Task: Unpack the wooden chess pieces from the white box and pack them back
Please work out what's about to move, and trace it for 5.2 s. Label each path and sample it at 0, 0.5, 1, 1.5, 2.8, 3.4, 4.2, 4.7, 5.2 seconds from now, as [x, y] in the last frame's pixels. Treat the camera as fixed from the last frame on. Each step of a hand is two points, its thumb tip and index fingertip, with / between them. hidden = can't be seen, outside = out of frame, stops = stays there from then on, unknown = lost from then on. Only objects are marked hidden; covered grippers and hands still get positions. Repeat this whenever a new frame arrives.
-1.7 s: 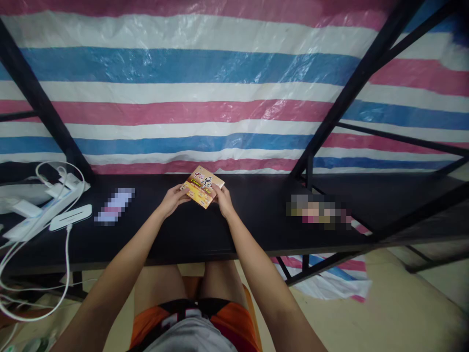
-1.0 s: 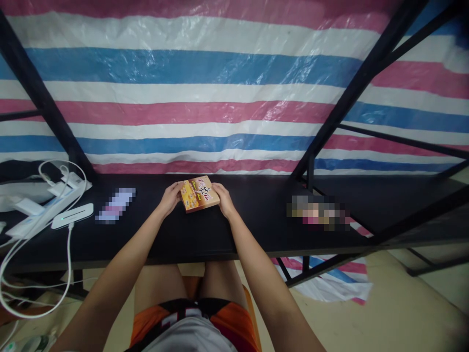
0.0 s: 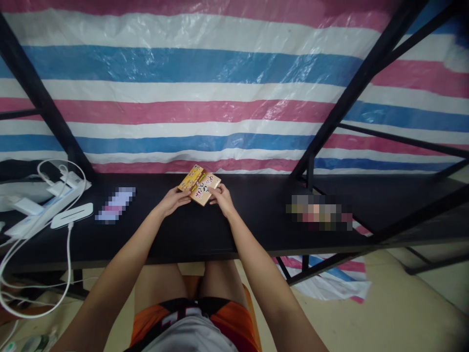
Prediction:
white chess box with yellow printed lid: [199, 186] [193, 202] [195, 215] [198, 191] [197, 195] stops
left hand: [192, 192]/[191, 188] [187, 188]/[190, 191] [193, 195]/[192, 192] [187, 190]/[186, 186] [181, 185]/[183, 181] [183, 184]/[185, 179] [186, 185]/[188, 189] [182, 186]/[185, 189] [197, 217]/[196, 189]
right hand: [208, 188]/[213, 188] [213, 184]/[206, 187] [198, 202]/[197, 194] [211, 185]/[216, 190] [215, 183]/[215, 196] [212, 185]/[211, 180] [204, 186]/[201, 186] [207, 195]/[205, 190] [206, 194]/[206, 190]

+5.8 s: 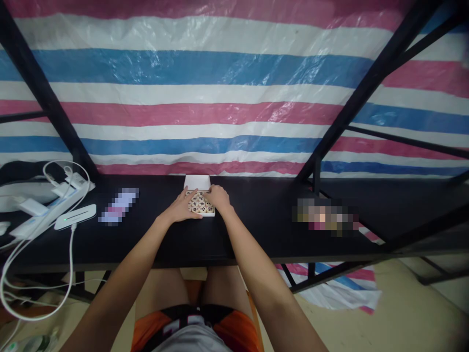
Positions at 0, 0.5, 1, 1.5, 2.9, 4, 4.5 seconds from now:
round wooden chess piece: [207, 195] [224, 197] [217, 195] stops
left hand: [201, 218]/[196, 189] [177, 190]/[179, 188] [178, 196]/[182, 195] [179, 198]/[184, 196] [183, 199]/[184, 197] stops
right hand: [205, 194]/[208, 192] [223, 195]/[225, 195] [219, 198]/[217, 193] [218, 199]/[215, 191] [227, 193]/[224, 192] [222, 200]/[219, 193] [209, 204]/[208, 200]

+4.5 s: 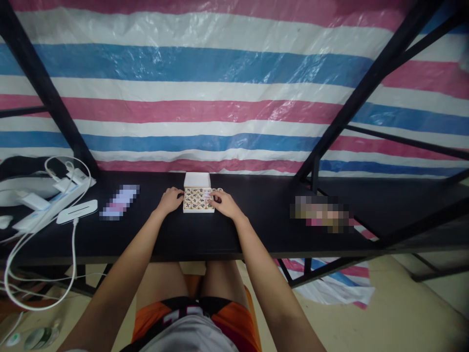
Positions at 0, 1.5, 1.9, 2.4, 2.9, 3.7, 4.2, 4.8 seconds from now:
round wooden chess piece: [210, 199] [225, 192] stops
round wooden chess piece: hidden [210, 205] [210, 205] [209, 205] [233, 192] stops
right hand: [209, 200]/[208, 196] [230, 196]/[226, 191] [212, 196]/[210, 194] [207, 209]/[205, 205] [233, 192]/[233, 191] [226, 192]/[224, 189] [200, 207]/[203, 204] [202, 207]/[204, 205]

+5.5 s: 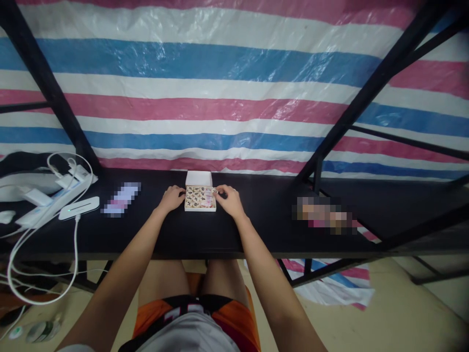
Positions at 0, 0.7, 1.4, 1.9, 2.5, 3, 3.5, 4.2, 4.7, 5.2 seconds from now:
round wooden chess piece: [215, 193] [240, 192] stops
round wooden chess piece: hidden hidden hidden [205, 198] [206, 198] [239, 189] [240, 191] hidden hidden [217, 194]
round wooden chess piece: hidden hidden hidden hidden hidden hidden hidden hidden [206, 196] [225, 195]
right hand: [216, 193]/[216, 191] [245, 195]/[240, 192] [203, 203]/[201, 202] [204, 202]/[202, 200] [204, 200]/[204, 199] [238, 191]/[239, 190] [240, 193]/[240, 192] [209, 197]/[206, 194] [207, 200]/[205, 200] [228, 196]/[226, 196]

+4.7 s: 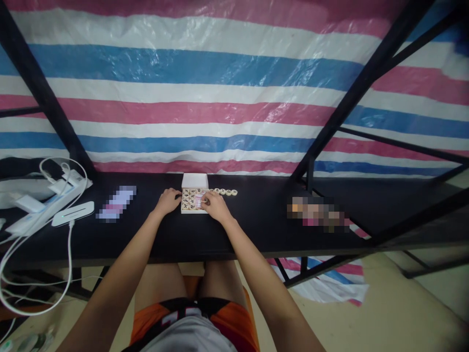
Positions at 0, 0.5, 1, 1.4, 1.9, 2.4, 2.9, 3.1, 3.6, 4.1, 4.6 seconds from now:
round wooden chess piece: [202, 198] [221, 197] stops
round wooden chess piece: hidden hidden hidden hidden [193, 207] [194, 207] [207, 198] [224, 196] stops
round wooden chess piece: hidden hidden hidden hidden hidden hidden hidden hidden hidden [198, 201] [232, 197]
right hand: [203, 203]/[202, 202] [224, 198]/[222, 197] [221, 199]/[215, 196] [197, 206]/[194, 203] [191, 209]/[190, 208] [193, 209]/[195, 208] [208, 198]/[206, 197] [225, 196]/[224, 196] [224, 193]/[221, 191] [197, 203]/[195, 201] [235, 198]/[236, 199]

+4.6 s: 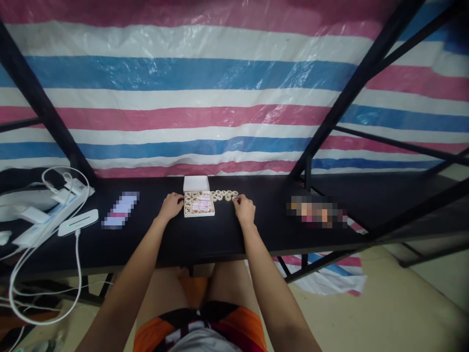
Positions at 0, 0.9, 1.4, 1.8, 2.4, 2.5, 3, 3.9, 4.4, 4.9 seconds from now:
round wooden chess piece: hidden hidden [195, 197] [195, 198] [239, 199] stops
round wooden chess piece: hidden hidden hidden hidden hidden hidden [194, 209] [221, 203] stops
left hand: [183, 201]/[185, 199] [184, 201]/[185, 198] [184, 201]/[185, 198] [184, 201]/[185, 198] [184, 201]/[185, 198] [184, 201]/[185, 198] [184, 202]/[185, 198] [183, 202]/[185, 190] stops
right hand: [236, 200]/[237, 200] [199, 207]/[194, 204] [195, 202]/[196, 201] [195, 201]/[195, 200] [240, 200]/[240, 199] [240, 200]/[239, 199] [197, 209]/[198, 205] [221, 204]/[222, 204] [220, 203]/[218, 203] [218, 202]/[214, 202]

